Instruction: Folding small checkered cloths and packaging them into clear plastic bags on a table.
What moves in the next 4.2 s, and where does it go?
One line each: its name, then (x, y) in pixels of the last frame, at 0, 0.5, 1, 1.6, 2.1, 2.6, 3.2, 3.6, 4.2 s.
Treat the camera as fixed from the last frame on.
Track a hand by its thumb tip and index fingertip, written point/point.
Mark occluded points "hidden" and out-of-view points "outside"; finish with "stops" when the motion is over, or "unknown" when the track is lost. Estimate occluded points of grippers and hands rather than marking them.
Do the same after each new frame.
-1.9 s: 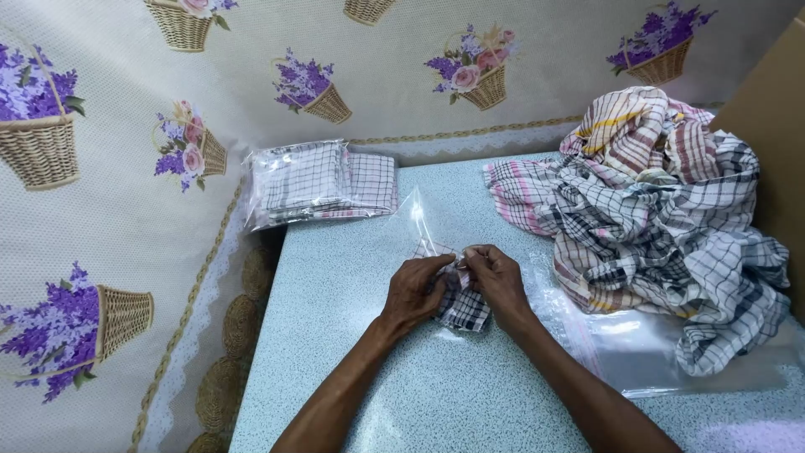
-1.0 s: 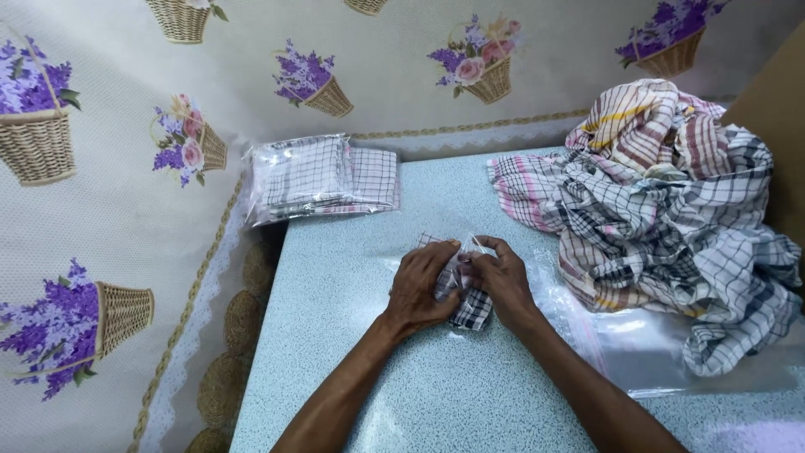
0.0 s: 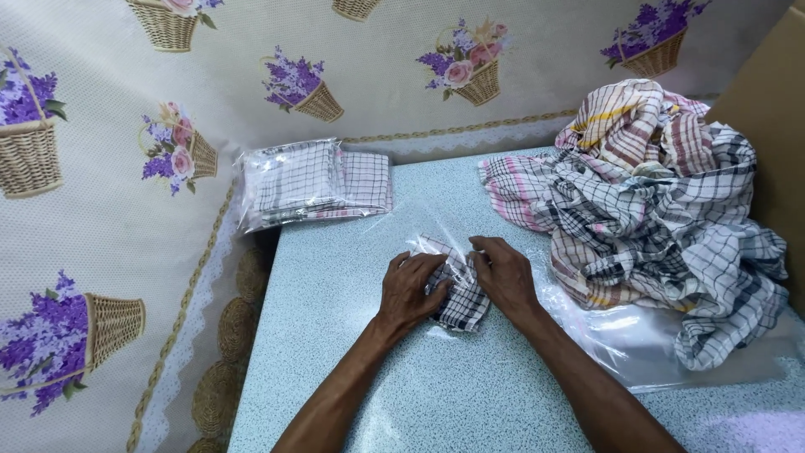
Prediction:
black-and-white checkered cloth in clear plastic bag: (453, 287) (451, 287) (434, 286) (455, 309) (457, 296) (459, 300) (466, 282) (461, 284) (458, 285)
left hand: (448, 281)/(447, 258) (428, 269)/(436, 272) (376, 245)/(390, 232) (384, 246)/(400, 233) (411, 266)/(427, 252) (406, 264)/(427, 252) (405, 262)/(426, 248) (407, 261)/(420, 243) (409, 259)/(417, 251)
right hand: (474, 254)/(469, 242) (469, 256)/(468, 250) (445, 258)/(445, 250) (455, 282)/(440, 275) (461, 265)/(451, 253) (425, 316)/(414, 285) (417, 324)/(422, 287) (407, 315)/(407, 279) (421, 285)/(428, 258)

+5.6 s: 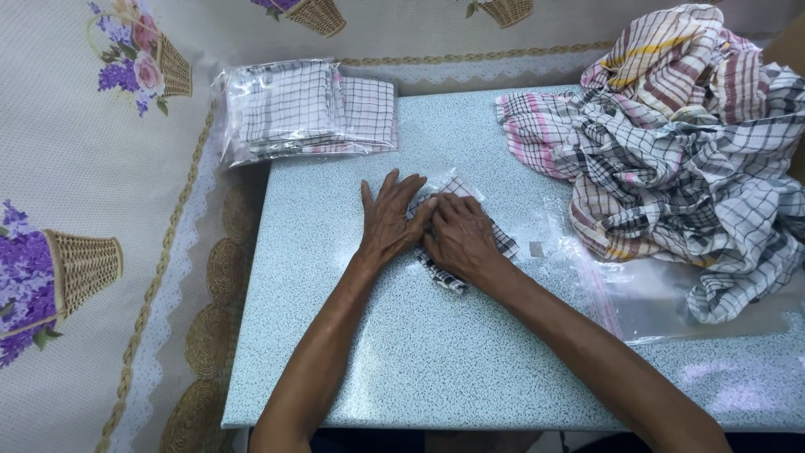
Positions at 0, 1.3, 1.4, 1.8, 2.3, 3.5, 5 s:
black-and-white checkered cloth in clear plastic bag: (460, 234) (455, 209) (455, 196) (458, 185) (459, 176) (446, 149) (447, 214)
left hand: (438, 199)/(427, 181) (450, 216)/(446, 181) (431, 201)/(429, 172) (429, 226)/(427, 173) (435, 224)/(427, 182) (409, 205)/(417, 183) (460, 217)/(430, 183)
right hand: (421, 231)/(425, 209) (429, 226)/(426, 207) (430, 213)/(427, 187) (435, 206)/(431, 185) (434, 198)/(429, 183) (428, 177)/(425, 152) (446, 209)/(438, 180)

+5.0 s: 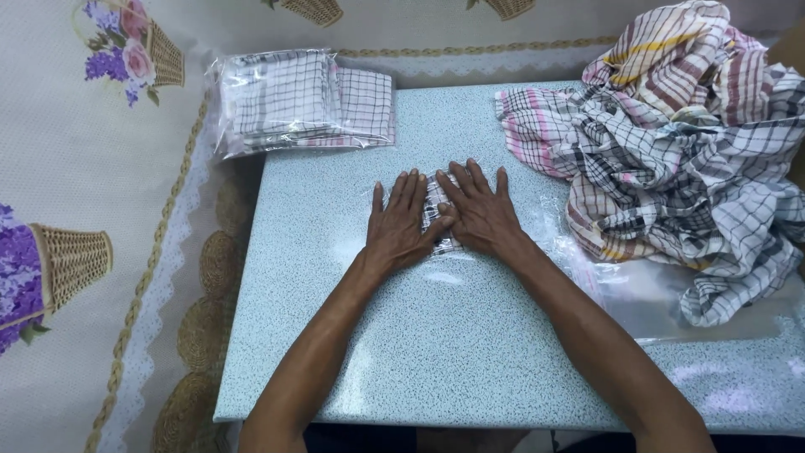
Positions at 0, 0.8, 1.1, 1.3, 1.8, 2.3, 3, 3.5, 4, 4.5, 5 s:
black-and-white checkered cloth in clear plastic bag: (443, 211) (444, 198) (454, 186) (451, 185) (409, 93) (311, 85) (362, 89) (406, 129) (426, 102) (433, 106) (433, 106)
pink-bordered checkered cloth: (532, 130) (532, 130) (532, 130) (532, 130) (532, 130) (532, 130) (532, 130) (532, 130) (532, 130) (516, 143) (515, 134)
left hand: (455, 215)/(426, 179) (406, 195)/(407, 155) (447, 232)/(464, 186) (425, 206)/(444, 192) (405, 119)/(416, 110) (293, 137)/(312, 90) (382, 131)/(385, 100) (449, 153)/(466, 118) (427, 140)/(427, 112) (479, 161)/(495, 157) (496, 186)/(495, 182)
right hand: (442, 206)/(434, 176) (469, 183)/(493, 146) (491, 170)/(507, 149) (487, 173)/(503, 153) (488, 169)/(504, 143) (483, 173)/(491, 152) (496, 175)/(504, 153) (469, 197)/(468, 171) (479, 189)/(488, 159) (502, 186)/(493, 161) (520, 164)/(506, 146)

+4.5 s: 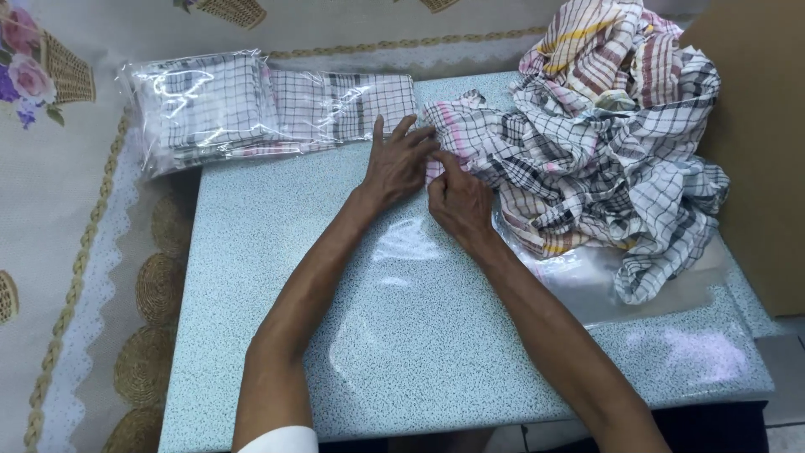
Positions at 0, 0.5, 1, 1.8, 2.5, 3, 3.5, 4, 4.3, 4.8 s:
black-and-white checkered cloth in clear plastic bag: (369, 107) (369, 107) (369, 107) (371, 98) (310, 138) (199, 70) (221, 76) (223, 89) (239, 134) (242, 155)
pink-bordered checkered cloth: (458, 138) (457, 130) (417, 203) (354, 227) (354, 227) (354, 227) (354, 227) (354, 227) (354, 227) (343, 234)
left hand: (422, 159)/(438, 154) (442, 182)/(441, 179) (347, 255)/(351, 258) (366, 132)/(371, 129) (306, 142)/(308, 141) (259, 145)/(229, 103) (225, 112)/(201, 64) (272, 160)/(217, 90) (294, 153)/(259, 108) (240, 217)/(258, 169)
right hand: (445, 183)/(434, 159) (457, 161)/(445, 143) (453, 179)/(458, 183) (467, 175)/(470, 175) (466, 171)/(471, 180) (467, 177)/(470, 177) (466, 172)/(471, 179) (465, 173)/(469, 178) (458, 166)/(457, 168) (443, 176)/(438, 171)

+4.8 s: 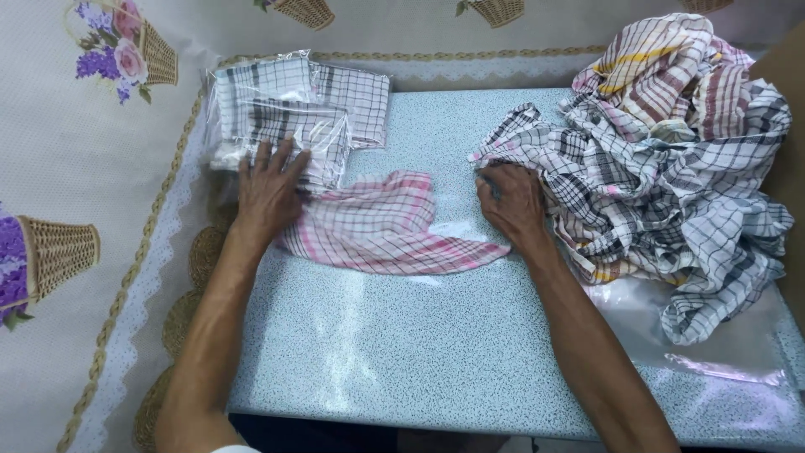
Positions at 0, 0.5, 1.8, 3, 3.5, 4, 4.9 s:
black-and-white checkered cloth in clear plastic bag: (297, 141) (287, 81) stops
pink-bordered checkered cloth: (377, 226) (333, 181) (405, 200) (418, 178) (421, 177) (420, 183) (405, 186)
left hand: (287, 198)/(308, 155) (321, 105)/(303, 78) (404, 175)/(405, 149) (432, 188)/(433, 191) (409, 194)/(419, 179) (433, 200)/(431, 154) (368, 143)/(358, 108)
right hand: (483, 182)/(479, 176) (481, 185)/(480, 178) (531, 172)/(527, 165) (446, 214)/(444, 166) (480, 161)/(467, 164) (461, 180)/(452, 180) (480, 167)/(471, 168)

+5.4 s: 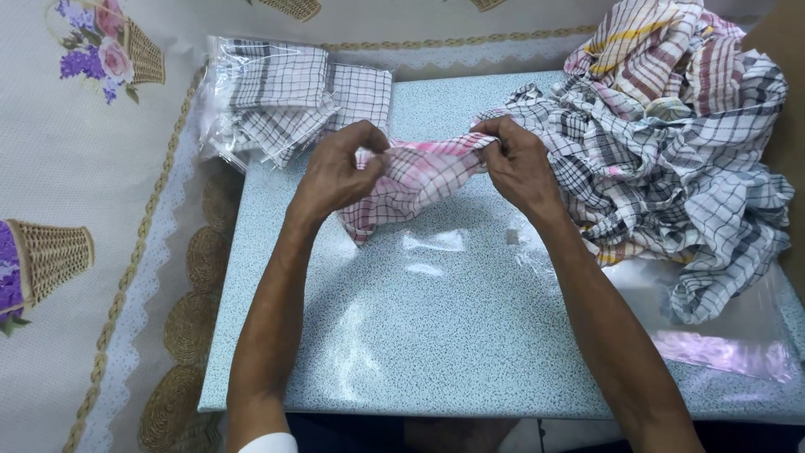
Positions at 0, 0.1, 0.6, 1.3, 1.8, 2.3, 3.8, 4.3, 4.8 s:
pink-bordered checkered cloth: (405, 179) (412, 185) (405, 170) (419, 184) (421, 201) (414, 198) (395, 177) (390, 168) (385, 169)
left hand: (379, 161)/(386, 152) (426, 189)/(420, 122) (315, 122)/(325, 113) (305, 107)/(313, 95) (393, 179)/(403, 176) (433, 181)/(431, 179) (431, 167)/(441, 158) (369, 121)/(380, 126) (364, 121)/(370, 123)
right hand: (493, 153)/(469, 138) (470, 160)/(451, 151) (492, 140)/(482, 129) (513, 114)/(508, 108) (473, 195)/(461, 191) (465, 238)/(452, 221) (449, 173)/(444, 167) (450, 177)/(451, 174) (450, 187)/(449, 184)

